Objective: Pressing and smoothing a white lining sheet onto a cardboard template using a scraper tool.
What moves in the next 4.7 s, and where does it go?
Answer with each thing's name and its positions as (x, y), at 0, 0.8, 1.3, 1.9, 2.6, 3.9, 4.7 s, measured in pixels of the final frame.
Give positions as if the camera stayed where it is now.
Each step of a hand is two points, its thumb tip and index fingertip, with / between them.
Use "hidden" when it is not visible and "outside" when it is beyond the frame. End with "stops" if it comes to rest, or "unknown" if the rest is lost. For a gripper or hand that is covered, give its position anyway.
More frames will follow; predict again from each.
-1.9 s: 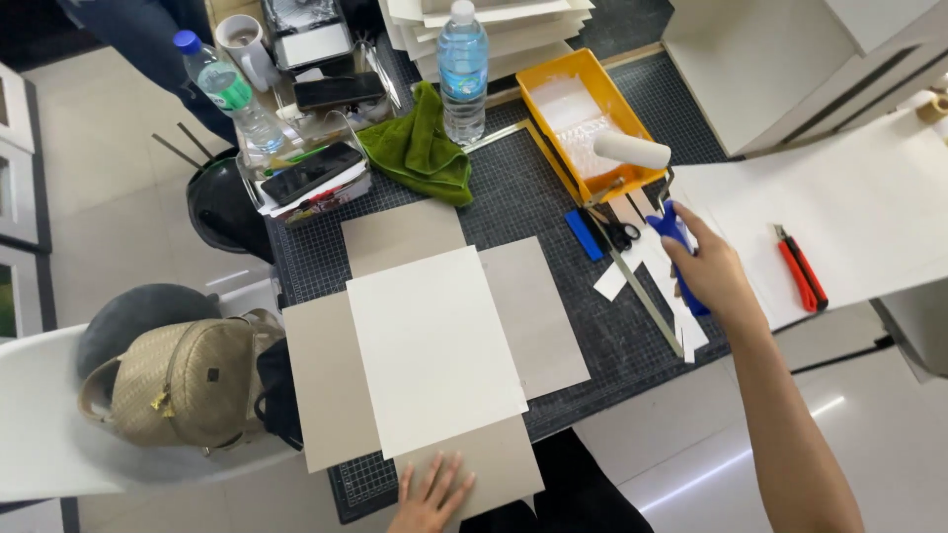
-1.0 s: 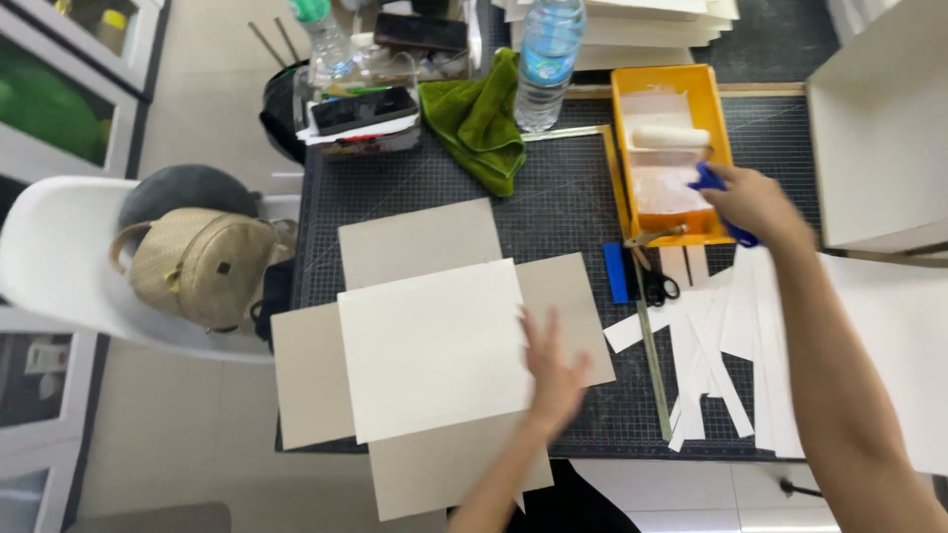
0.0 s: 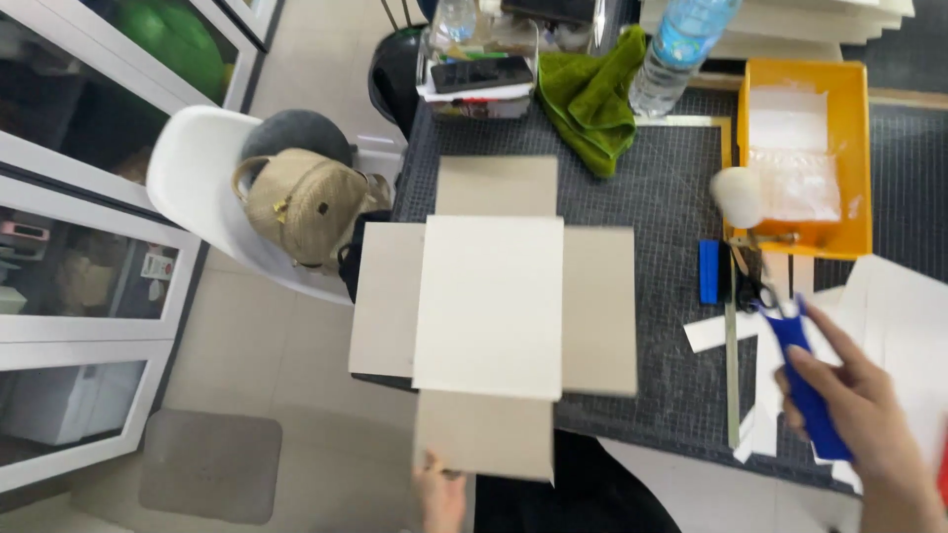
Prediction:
paint roller with blue handle: (773, 303) (617, 264) (625, 285) (613, 273) (628, 405) (653, 397) (642, 298)
left hand: (435, 449)/(432, 441) (520, 359)/(511, 325) (528, 359)/(518, 323) (523, 360)/(512, 326) stops
right hand: (795, 359)/(803, 301) (610, 299)/(610, 270) (623, 320)/(622, 295) (605, 314)/(608, 282) (631, 460)/(633, 418) (654, 457)/(654, 411) (637, 329)/(637, 297)

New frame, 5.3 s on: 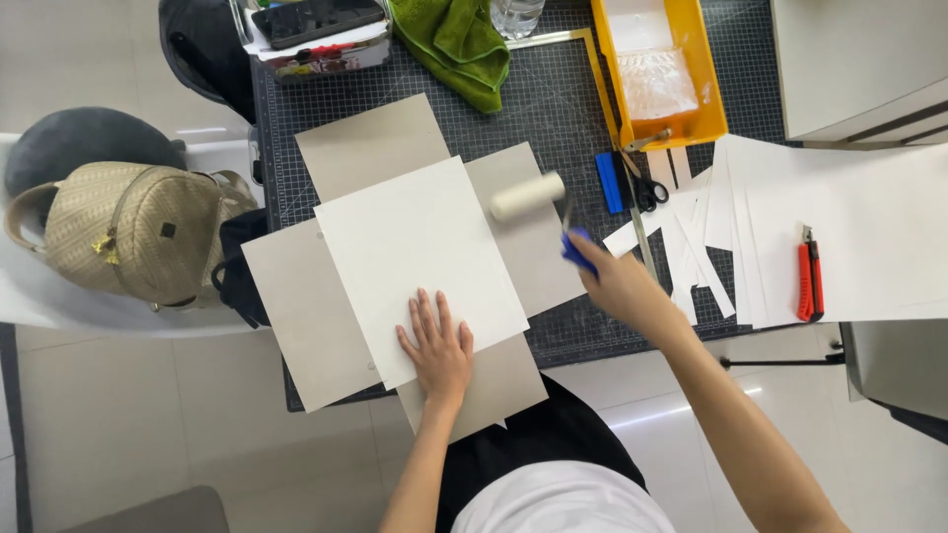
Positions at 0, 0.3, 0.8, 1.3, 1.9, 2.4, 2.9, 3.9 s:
paint roller with blue handle: (569, 234) (616, 333) (522, 180) (598, 358) (670, 106) stops
red utility knife: (810, 277) (810, 277) (810, 277) (810, 277) (810, 277) (809, 269) (857, 293) (927, 261)
long white lining sheet: (856, 234) (856, 234) (856, 234) (856, 234) (856, 234) (856, 234) (859, 238) (670, 304)
left hand: (463, 325)/(442, 295) (461, 325)/(439, 295) (462, 327)/(441, 297) (474, 344)/(451, 310) (481, 409)/(493, 390) unknown
right hand: (583, 279)/(568, 243) (638, 378)/(623, 336) (536, 216)/(527, 186) (623, 397)/(610, 356) (648, 138)/(674, 102) (781, 272)/(815, 275) (836, 282)/(824, 285) (887, 272)/(915, 263)

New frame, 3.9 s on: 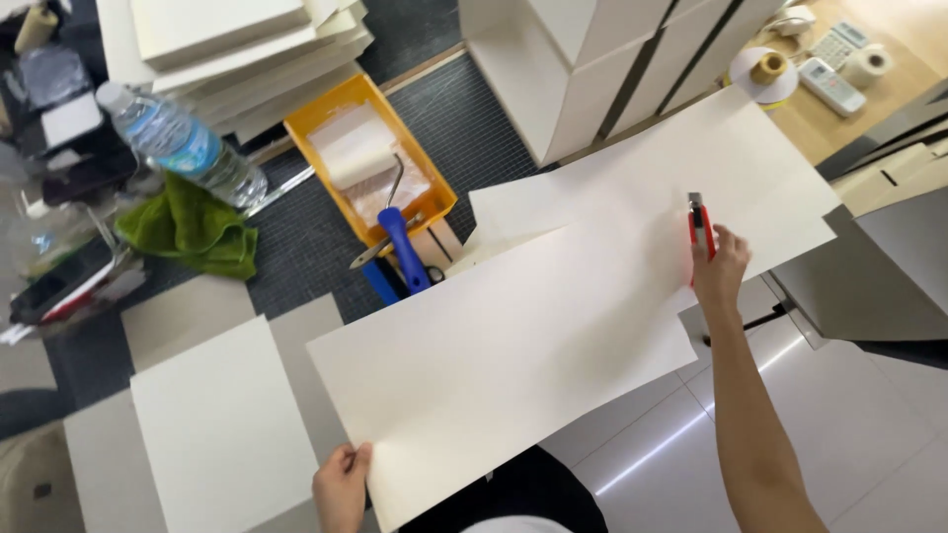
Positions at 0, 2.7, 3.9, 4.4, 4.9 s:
long white lining sheet: (511, 363) (657, 299) (485, 293) (453, 310) (451, 340)
left hand: (365, 446)/(363, 453) (487, 426)/(452, 414) (350, 436)/(362, 436) (313, 461)/(327, 458) (290, 501)/(310, 493)
right hand: (694, 246)/(714, 227) (796, 283)/(800, 279) (283, 301)/(287, 296) (267, 308)/(275, 304) (279, 313)/(285, 315)

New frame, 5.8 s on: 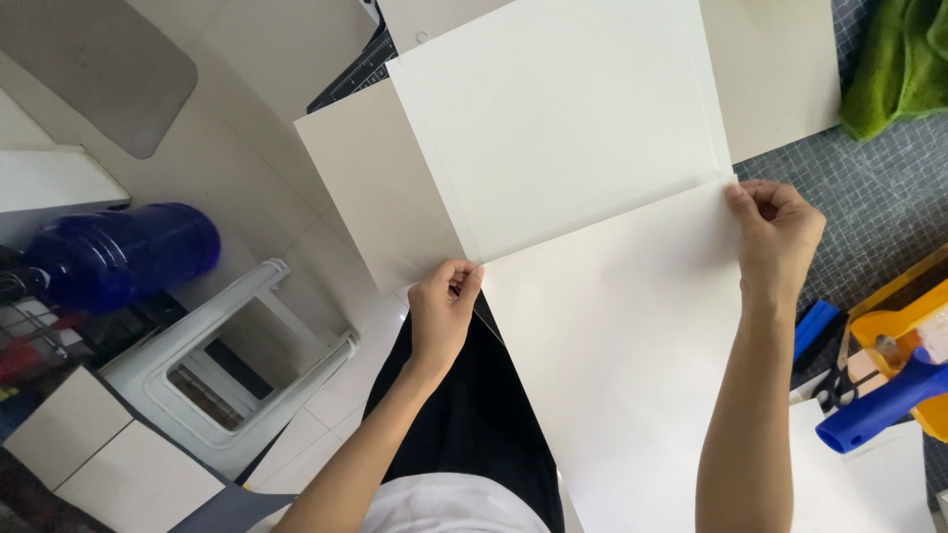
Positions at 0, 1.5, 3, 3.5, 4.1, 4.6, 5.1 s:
long white lining sheet: (644, 400) (645, 391) (637, 393) (633, 387) (629, 388) (632, 391) (688, 431)
left hand: (480, 269)/(480, 276) (477, 270)/(474, 276) (480, 268)/(478, 271) (481, 265)/(479, 281) (483, 264)/(480, 279) (484, 265)/(481, 280) (395, 43)/(357, 24)
right hand: (733, 187)/(734, 195) (722, 188)/(727, 192) (721, 184)/(728, 188) (722, 179)/(732, 187) (723, 177)/(730, 187) (722, 180)/(727, 186) (615, 265)/(653, 246)

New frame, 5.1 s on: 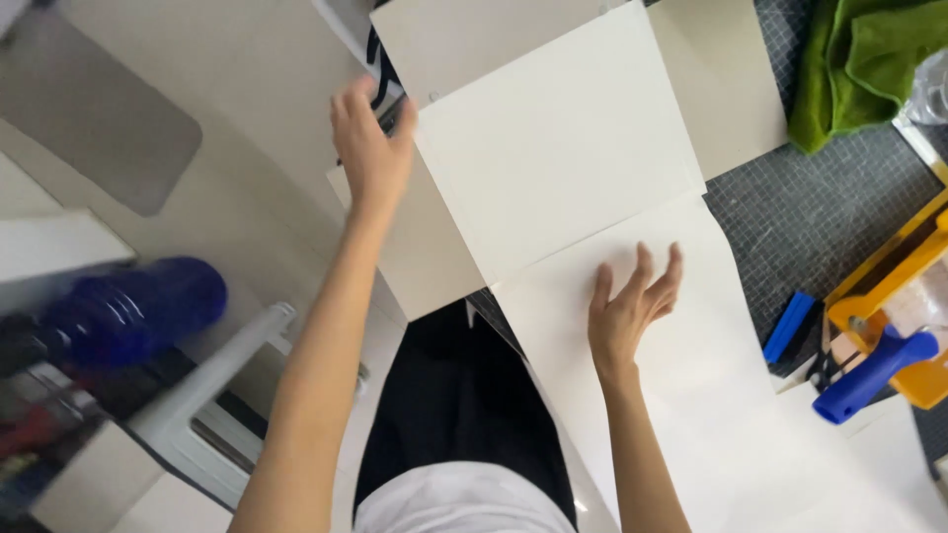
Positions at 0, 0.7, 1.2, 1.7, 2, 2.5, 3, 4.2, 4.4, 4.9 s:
cross-shaped cardboard template with white center: (560, 144) (569, 133) (638, 140) (679, 177) (679, 182) (678, 174) (670, 183) (660, 183) stops
long white lining sheet: (689, 407) (665, 371) (680, 387) (692, 389) (684, 388) stops
left hand: (406, 96)/(373, 83) (412, 135)/(384, 53) (440, 197)/(387, 106) (461, 250)/(430, 190) (460, 261)/(428, 209) (457, 253)/(419, 202) (456, 270)/(413, 218) (455, 271)/(413, 220) (456, 273)/(414, 223) (454, 279)/(413, 230)
right hand: (608, 267)/(638, 247) (573, 278)/(609, 268) (577, 256)/(605, 243) (616, 237)/(633, 219) (671, 192)/(704, 188) (677, 191)/(684, 205) stops

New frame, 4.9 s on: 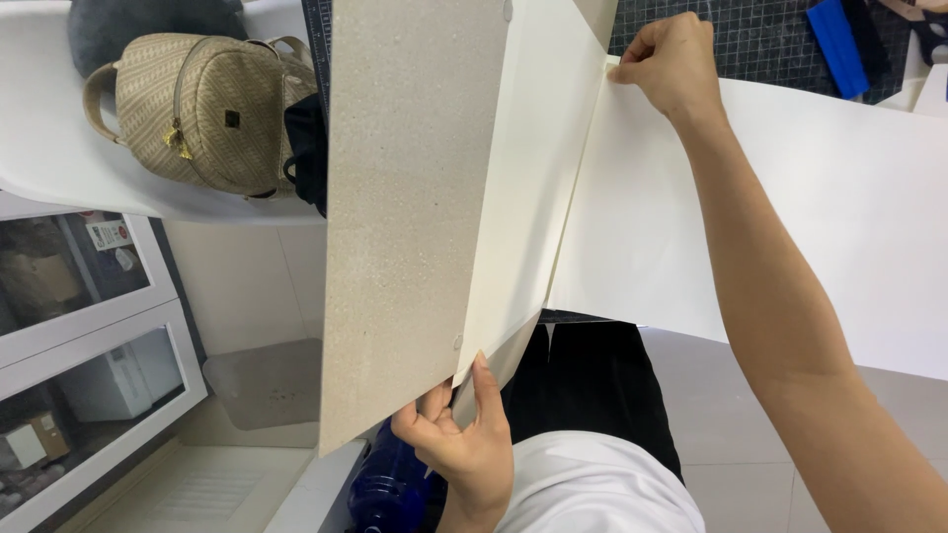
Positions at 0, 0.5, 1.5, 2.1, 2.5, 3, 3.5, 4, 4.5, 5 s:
cross-shaped cardboard template with white center: (536, 175) (546, 177) (531, 179) (541, 191) (544, 196) (538, 191) (547, 196) (534, 182) (479, 168) (479, 168)
long white lining sheet: (788, 218) (786, 217) (771, 212) (772, 220) (769, 222) (767, 227) (761, 227) (765, 222) (811, 221) (811, 221)
blue scraper with black edge: (844, 47) (844, 47) (844, 47) (844, 47) (844, 47) (844, 47) (844, 47) (844, 47) (844, 47) (771, 55)
left hand: (485, 366)/(419, 378) (497, 370)/(436, 383) (485, 363)/(414, 366) (495, 381)/(438, 369) (497, 383)/(449, 369) (494, 372)/(472, 368) (499, 373)/(486, 362) (475, 358)/(458, 367) (424, 273)/(352, 263) (530, 192)/(526, 152)
right hand: (610, 76)/(623, 73) (608, 73)/(621, 74) (592, 161)/(615, 134) (586, 308)/(561, 293) (569, 306)/(565, 300) (563, 304)/(561, 304) (566, 305)/(557, 304) (558, 303)/(556, 303) (662, 197)/(669, 169) (796, 56)/(782, 51)

